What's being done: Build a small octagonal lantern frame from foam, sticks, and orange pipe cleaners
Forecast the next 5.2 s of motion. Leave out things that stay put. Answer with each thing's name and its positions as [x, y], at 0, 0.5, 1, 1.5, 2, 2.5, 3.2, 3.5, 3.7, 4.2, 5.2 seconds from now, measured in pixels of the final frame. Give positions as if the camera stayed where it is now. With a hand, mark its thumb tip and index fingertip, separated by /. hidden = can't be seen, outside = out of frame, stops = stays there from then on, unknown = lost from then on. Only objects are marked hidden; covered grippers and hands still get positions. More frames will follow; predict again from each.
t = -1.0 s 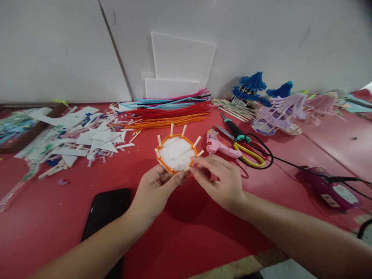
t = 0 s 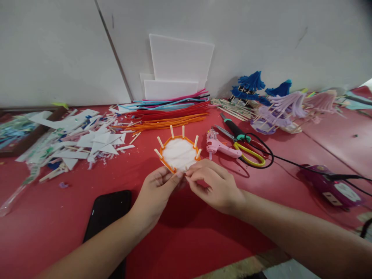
octagonal foam lantern frame with sticks and orange trim: [179, 154] [175, 150] [176, 152] [179, 155] [178, 155] [177, 156] [164, 150] [162, 150] [162, 149] [156, 148] [159, 148]
pink hot glue gun: [217, 146] [217, 146] [217, 146] [217, 146] [217, 146] [217, 146] [217, 146] [217, 146] [213, 143] [229, 155] [220, 168]
left hand: [187, 172]/[183, 173] [182, 169]/[181, 164] [183, 167]/[186, 172] [188, 172]/[191, 171] [190, 175]/[189, 173] [189, 176]/[189, 171] [180, 166]/[180, 171] [176, 164]/[176, 166] [176, 164]/[177, 166] [169, 161]/[169, 167] [170, 164]/[170, 173]
right hand: [192, 178]/[191, 187] [194, 172]/[181, 171] [192, 172]/[184, 170] [192, 172]/[185, 174] [194, 173]/[186, 173] [196, 173]/[188, 175] [185, 190]/[179, 187] [218, 157]/[208, 150] [227, 153]/[222, 137] [224, 164]/[220, 169] [221, 169]/[216, 168]

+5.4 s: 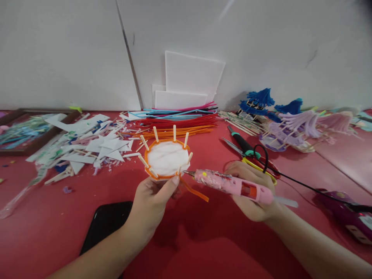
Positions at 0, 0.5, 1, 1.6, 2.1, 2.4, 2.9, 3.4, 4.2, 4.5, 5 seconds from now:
octagonal foam lantern frame with sticks and orange trim: [167, 159] [167, 159] [167, 159] [167, 158] [163, 158] [161, 157] [176, 163] [182, 168] [185, 173] [190, 173] [190, 167]
pink hot glue gun: [234, 185] [236, 183] [233, 185] [237, 179] [224, 162] [215, 165] [220, 169] stops
left hand: [179, 177]/[179, 185] [179, 179]/[179, 186] [179, 178]/[179, 186] [179, 177]/[179, 186] [175, 172]/[175, 180] [172, 171]/[171, 179] [189, 181]/[186, 195] [197, 189]/[196, 188] [199, 192]/[197, 195] [200, 194]/[198, 196] [196, 189]/[191, 176]
right hand: [234, 186]/[230, 189] [235, 185]/[232, 188] [234, 187]/[232, 192] [237, 183]/[239, 188] [230, 170]/[223, 161] [230, 170]/[221, 160] [202, 200]/[194, 202] [217, 181]/[209, 186] [209, 179]/[204, 180] [212, 184]/[207, 186] [202, 188]/[196, 189]

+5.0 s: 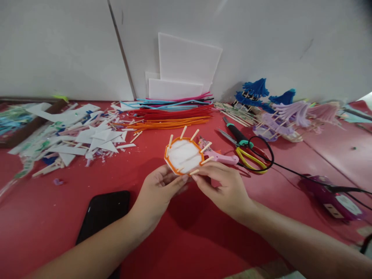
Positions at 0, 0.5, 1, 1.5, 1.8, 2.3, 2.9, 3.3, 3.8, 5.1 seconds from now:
left hand: [190, 176]/[186, 165] [191, 175]/[188, 165] [189, 174]/[186, 164] [192, 178]/[189, 168] [193, 178]/[189, 168] [195, 180]/[192, 169] [195, 181]/[194, 166] [199, 190]/[197, 169] [198, 184]/[197, 174] [191, 178]/[189, 170]
right hand: [196, 175]/[190, 176] [196, 176]/[190, 176] [199, 172]/[196, 171] [198, 177]/[192, 179] [200, 177]/[192, 178] [200, 175]/[203, 183] [201, 187]/[189, 179] [192, 191]/[191, 190] [198, 182]/[198, 175] [196, 177]/[194, 173]

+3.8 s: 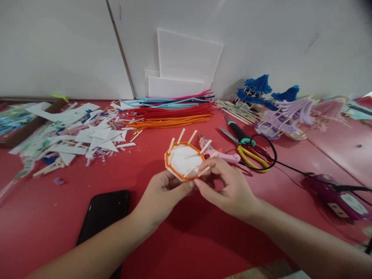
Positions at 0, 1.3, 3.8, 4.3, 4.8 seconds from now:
octagonal foam lantern frame with sticks and orange trim: [185, 161] [181, 155] [178, 168] stops
left hand: [199, 184]/[198, 174] [191, 177]/[190, 169] unknown
right hand: [199, 182]/[198, 175] [197, 176]/[194, 172] [194, 180]/[190, 179] [194, 181]/[190, 179] [195, 185]/[190, 185]

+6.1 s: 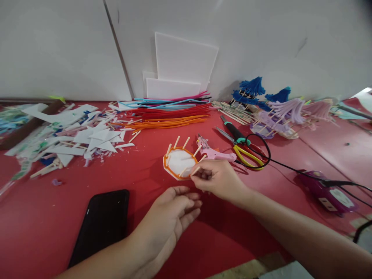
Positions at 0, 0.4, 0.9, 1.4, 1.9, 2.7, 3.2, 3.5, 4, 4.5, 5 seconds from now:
left hand: [191, 201]/[191, 190] [193, 184]/[190, 177] [192, 182]/[190, 176] [186, 176]/[184, 173] [189, 177]/[188, 173] [192, 179]/[190, 177] [191, 178]/[190, 175] [195, 183]/[193, 175] [194, 179]/[191, 170] [203, 189]/[197, 179] [194, 182]/[194, 176]
right hand: [195, 179]/[191, 181] [196, 183]/[193, 186] [195, 182]/[190, 184] [227, 157]/[214, 147] [200, 183]/[198, 175] [199, 178]/[196, 180] [198, 178]/[192, 174] [199, 186]/[188, 183] [194, 179]/[190, 179] [194, 182]/[193, 186] [198, 179]/[196, 180]

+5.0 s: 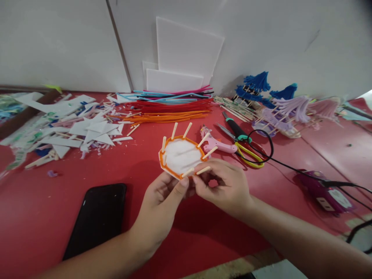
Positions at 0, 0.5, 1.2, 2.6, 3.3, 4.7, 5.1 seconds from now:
octagonal foam lantern frame with sticks and orange trim: [182, 157] [182, 156] [183, 159] [182, 157] [181, 154] [174, 178] [175, 184]
left hand: [192, 178]/[192, 172] [188, 175]/[190, 166] [190, 176]/[194, 172] [184, 173]/[186, 171] [182, 169]/[184, 168] [152, 164]/[176, 171] [160, 161]/[182, 165]
right hand: [196, 176]/[194, 176] [195, 176]/[196, 179] [198, 175]/[194, 177] [203, 169]/[197, 164] [198, 173]/[198, 165] [198, 187]/[198, 181] [205, 183]/[200, 179]

